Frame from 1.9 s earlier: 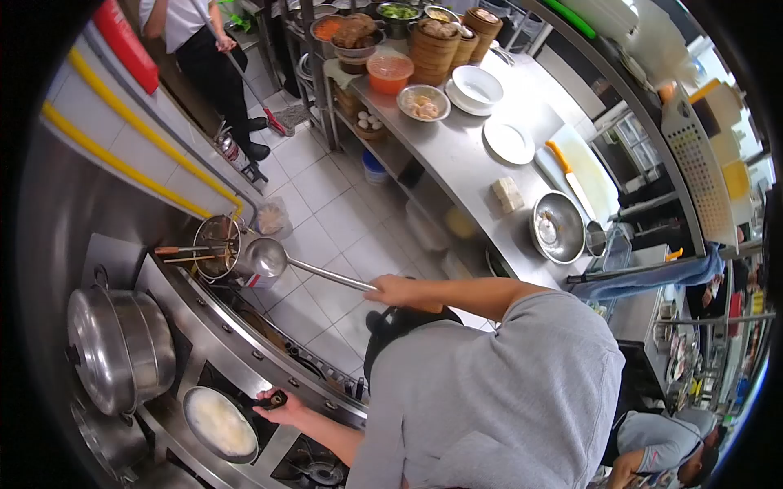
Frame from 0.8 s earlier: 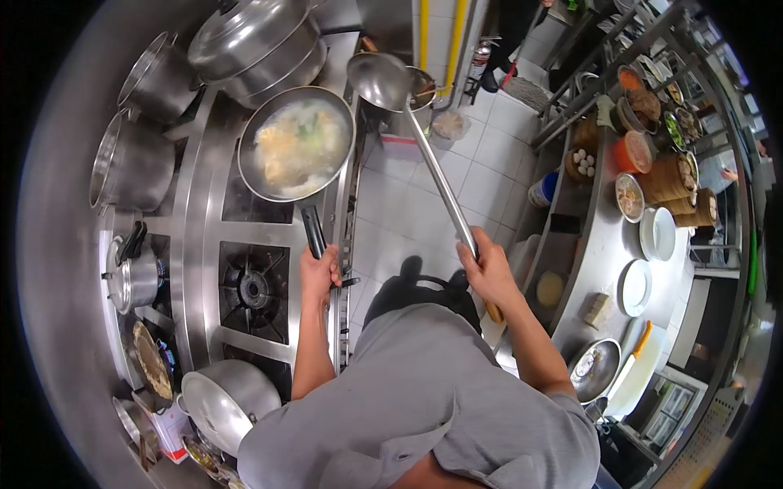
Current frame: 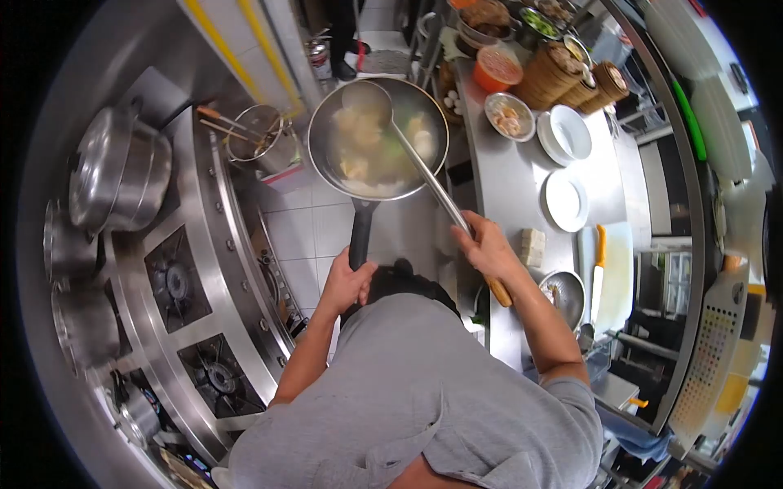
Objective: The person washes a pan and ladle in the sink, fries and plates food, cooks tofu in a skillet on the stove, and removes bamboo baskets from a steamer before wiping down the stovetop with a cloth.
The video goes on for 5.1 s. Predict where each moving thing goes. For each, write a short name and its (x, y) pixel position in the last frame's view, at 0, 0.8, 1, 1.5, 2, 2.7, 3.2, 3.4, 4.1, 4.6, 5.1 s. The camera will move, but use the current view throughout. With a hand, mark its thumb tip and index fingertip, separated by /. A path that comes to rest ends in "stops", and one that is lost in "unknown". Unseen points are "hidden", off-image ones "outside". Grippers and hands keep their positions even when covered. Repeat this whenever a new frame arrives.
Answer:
black frying pan: (377, 141) (430, 120) (430, 118) (436, 119) (445, 123) (504, 132) (542, 127) (540, 126) (538, 114) (542, 118) (541, 125)
long steel ladle with wooden handle: (426, 175) (493, 162) (482, 174) (449, 203) (427, 205) (526, 182) (621, 168) (616, 163) (594, 185) (570, 200) (548, 206)
left hand: (376, 263)/(367, 263) (360, 207)/(355, 202) (355, 198)/(349, 194) (355, 189)/(350, 185) (361, 192)/(356, 187) (416, 197)/(411, 190) (487, 195)/(482, 188) (494, 192)/(487, 186) (480, 175)/(472, 169) (475, 172)/(468, 169) (478, 183)/(472, 177)
right hand: (456, 230)/(460, 224) (495, 233)/(509, 221) (481, 242)/(495, 233) (435, 256)/(426, 260) (414, 268)/(405, 269) (533, 254)/(513, 251) (637, 217)/(621, 210) (626, 201)/(613, 195) (579, 218)/(589, 217) (562, 252)/(569, 249) (564, 265)/(544, 267)

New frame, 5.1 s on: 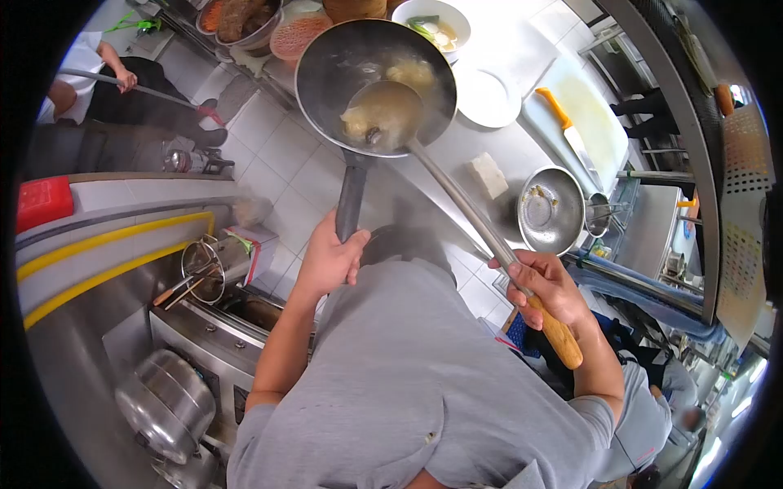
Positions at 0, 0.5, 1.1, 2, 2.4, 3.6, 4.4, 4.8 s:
black frying pan: (376, 92) (383, 72) (374, 76) (373, 68) (374, 67) (379, 71) (382, 56) (385, 57)
long steel ladle with wooden handle: (455, 196) (461, 127) (505, 60) (483, 98) (484, 137) (506, 59) (496, 91) (496, 130)
left hand: (368, 231)/(358, 231) (384, 215)/(374, 216) (390, 214)/(377, 216) (357, 211)/(348, 213) (364, 205)/(352, 210) (393, 212)/(382, 215) (372, 199)/(363, 202) (368, 199)/(360, 203)
right hand: (513, 267)/(494, 270) (539, 186)/(514, 197) (545, 85)/(524, 92) (525, 168)/(527, 144) (533, 223)/(526, 220) (542, 92)/(524, 98) (536, 163)/(541, 142) (541, 204)/(533, 208)

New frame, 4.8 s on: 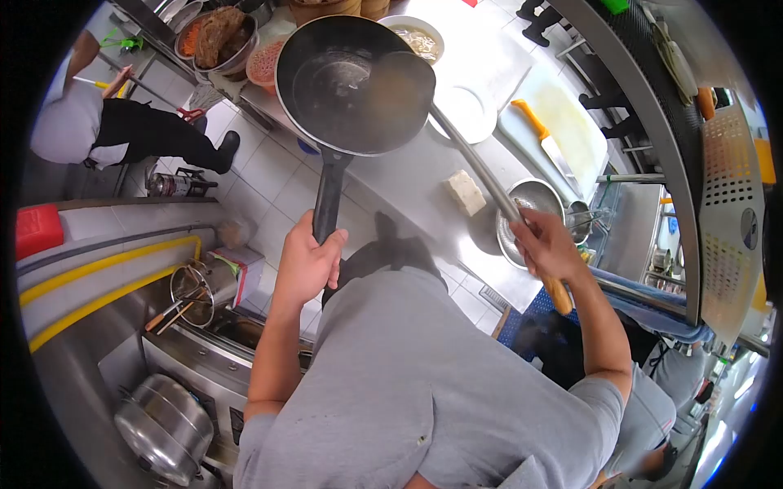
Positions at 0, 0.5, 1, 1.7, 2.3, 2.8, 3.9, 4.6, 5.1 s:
black frying pan: (354, 88) (357, 89) (342, 112) (323, 97) (340, 92) (349, 112) (214, 256) (186, 282) (174, 252)
long steel ladle with wooden handle: (467, 153) (468, 167) (482, 96) (460, 96) (455, 178) (494, 116) (282, 251) (220, 268) (211, 236)
left hand: (344, 232)/(336, 235) (354, 231)/(345, 235) (350, 260)/(341, 263) (329, 241)/(322, 247) (345, 235)/(338, 244) (364, 258)/(356, 264) (275, 348)/(270, 347) (255, 348)/(252, 348) (245, 315)/(242, 317)
right hand: (514, 225)/(508, 228) (544, 233)/(519, 247) (513, 123)/(493, 133) (486, 173)/(490, 156) (505, 237)/(493, 241) (556, 182)/(528, 180) (335, 303)/(334, 275) (266, 289)/(257, 269) (254, 241)/(246, 224)

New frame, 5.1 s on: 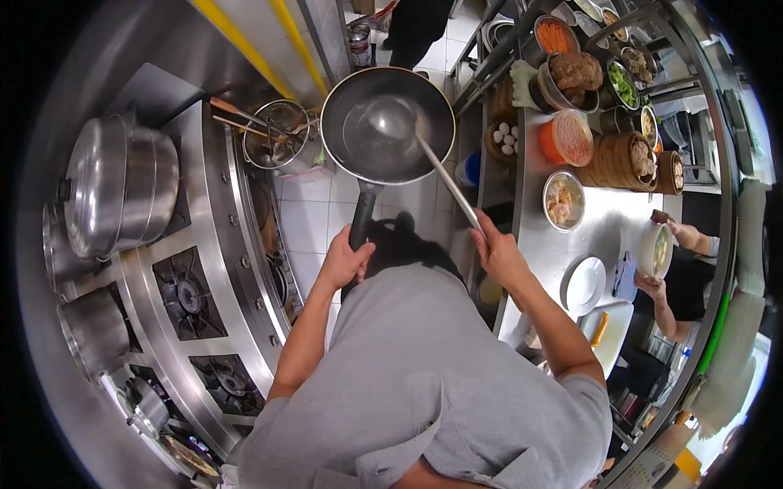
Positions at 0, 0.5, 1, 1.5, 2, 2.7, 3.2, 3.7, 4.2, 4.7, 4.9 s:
black frying pan: (387, 127) (403, 80) (410, 43) (422, 26) outside outside outside outside outside outside outside
long steel ladle with wooden handle: (442, 175) (448, 142) (442, 62) (444, 38) (443, 1) outside outside outside outside outside outside
left hand: (375, 248)/(366, 244) (379, 182)/(371, 178) (362, 126)/(364, 120) (371, 89)/(373, 84) (392, 41)/(385, 42) outside outside outside outside outside outside
right hand: (475, 234)/(478, 212) (477, 196)/(480, 180) (463, 107)/(472, 89) (476, 75)/(481, 60) (475, 25)/(474, 14) outside outside outside outside outside outside

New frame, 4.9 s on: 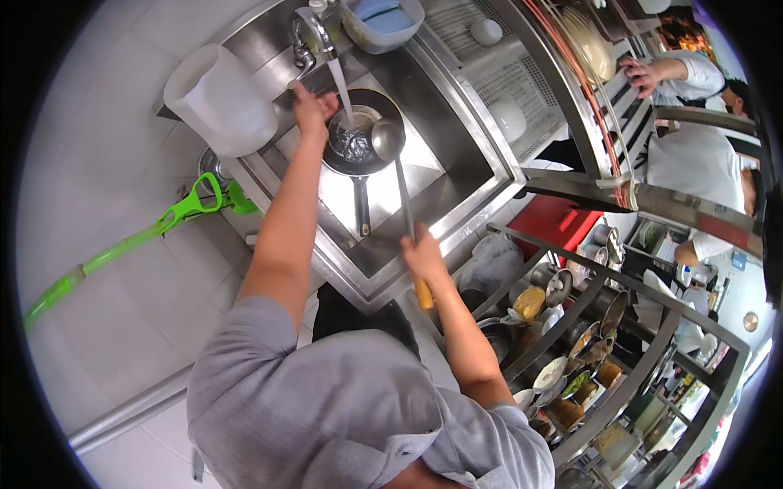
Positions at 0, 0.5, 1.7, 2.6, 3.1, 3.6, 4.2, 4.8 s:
black frying pan: (360, 134) (355, 134) (362, 132) (349, 176) (352, 174) (356, 170) (360, 167) (366, 158)
long steel ladle with wooden handle: (405, 196) (371, 194) (398, 163) (399, 179) (390, 180) (392, 194) (425, 193) (435, 185)
left hand: (298, 85)/(316, 93) (370, 210)/(356, 218) (393, 200)/(389, 213) (375, 215)/(377, 225) (380, 220)/(383, 231) (377, 217)/(379, 228) (378, 220)/(375, 232) (377, 212)/(372, 227)
right hand: (405, 235)/(413, 225) (381, 215)/(379, 214) (418, 180)/(413, 165) (423, 197)/(414, 172) (415, 205)/(412, 183) (417, 218)/(422, 197) (446, 214)/(449, 196) (457, 205)/(459, 190)

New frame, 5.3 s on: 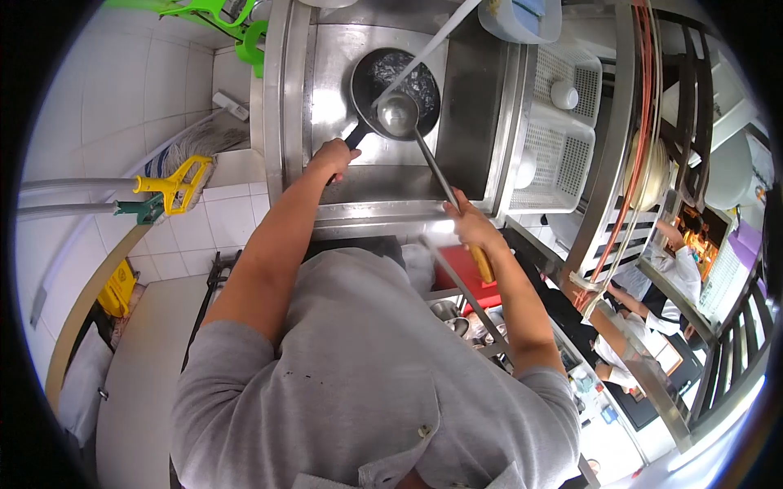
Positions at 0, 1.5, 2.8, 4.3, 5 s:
black frying pan: (394, 95) (393, 106) (405, 114) (395, 107) (395, 107)
long steel ladle with wooden handle: (433, 166) (437, 157) (430, 161) (385, 160) (393, 175)
left hand: (359, 153)/(342, 164) (374, 178)/(356, 176) (374, 185)/(367, 181) (376, 129)/(368, 124) outside
right hand: (447, 206)/(454, 193) (444, 195)/(448, 176) (437, 203)/(442, 182) (371, 193)/(384, 189) (381, 206)/(394, 195)

